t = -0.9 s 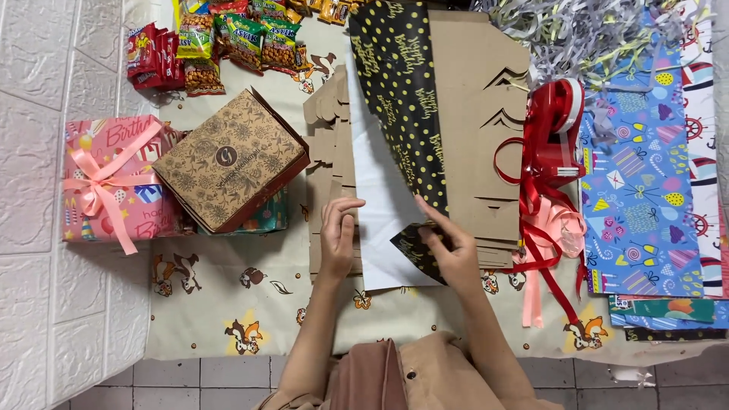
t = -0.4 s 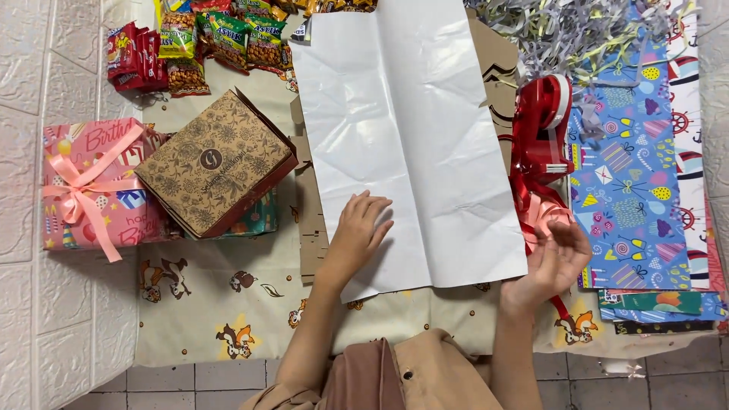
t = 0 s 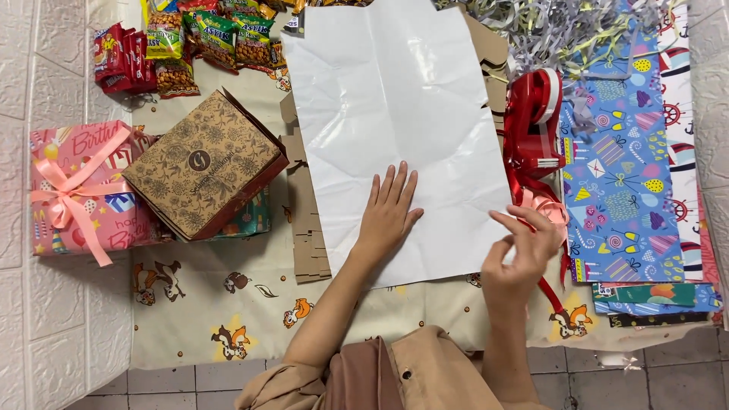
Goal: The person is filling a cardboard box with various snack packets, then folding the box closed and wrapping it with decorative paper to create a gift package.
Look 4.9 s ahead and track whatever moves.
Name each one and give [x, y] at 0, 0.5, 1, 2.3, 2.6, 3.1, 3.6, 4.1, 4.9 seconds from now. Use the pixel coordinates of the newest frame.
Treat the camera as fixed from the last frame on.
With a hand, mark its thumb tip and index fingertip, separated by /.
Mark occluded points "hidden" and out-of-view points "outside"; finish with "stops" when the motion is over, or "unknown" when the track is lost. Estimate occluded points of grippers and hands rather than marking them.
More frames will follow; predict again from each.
black and gold birthday wrapping paper with white back: [399, 142] [406, 139] [401, 141] [407, 143] [411, 142] [407, 164] stops
brown floral cardboard box: [205, 164] [205, 164] [205, 164] [205, 164] [205, 164] [205, 164] [205, 169] [323, 115] [419, 126]
left hand: [424, 207]/[416, 173] [409, 211]/[419, 175] [417, 207]/[416, 173] [417, 205]/[418, 173] [419, 206]/[418, 175] [390, 193]/[398, 172] [175, 236]/[141, 237] [283, 191]/[260, 152] [373, 166]/[364, 136]
right hand: [508, 237]/[489, 214] [373, 211]/[358, 183] [381, 75]/[393, 51] [332, 68]/[330, 48] [316, 57]/[325, 41] [342, 62]/[335, 42] [259, 146]/[269, 119] [390, 136]/[395, 106] [461, 153]/[475, 132]

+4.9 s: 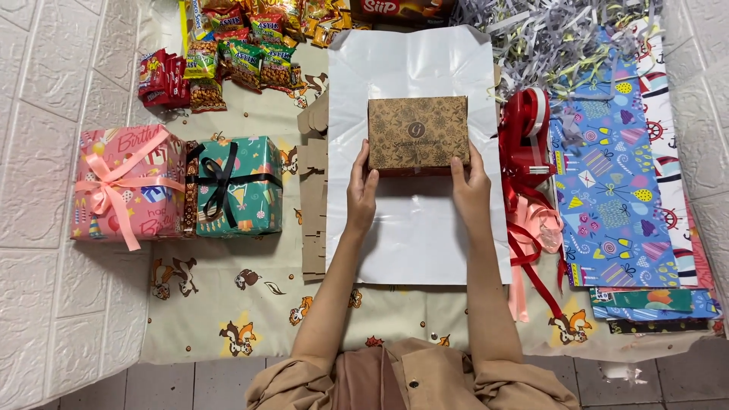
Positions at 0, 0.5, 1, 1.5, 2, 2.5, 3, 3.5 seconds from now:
black and gold birthday wrapping paper with white back: [412, 180] [412, 180] [412, 180] [412, 181] [393, 142] [400, 155] stops
left hand: [375, 170]/[368, 144] [369, 175]/[363, 147] [320, 246]/[343, 226] [331, 271]/[342, 258] [317, 222]/[317, 214] [329, 222]/[326, 194] [325, 211]/[322, 216] [311, 187]/[300, 182]
right hand: [456, 159]/[469, 141] [461, 159]/[471, 140] [508, 259]/[491, 246] [514, 270]/[504, 263] [519, 221]/[525, 215] [506, 158]/[506, 159] [484, 159]/[488, 161] [483, 158]/[489, 161]

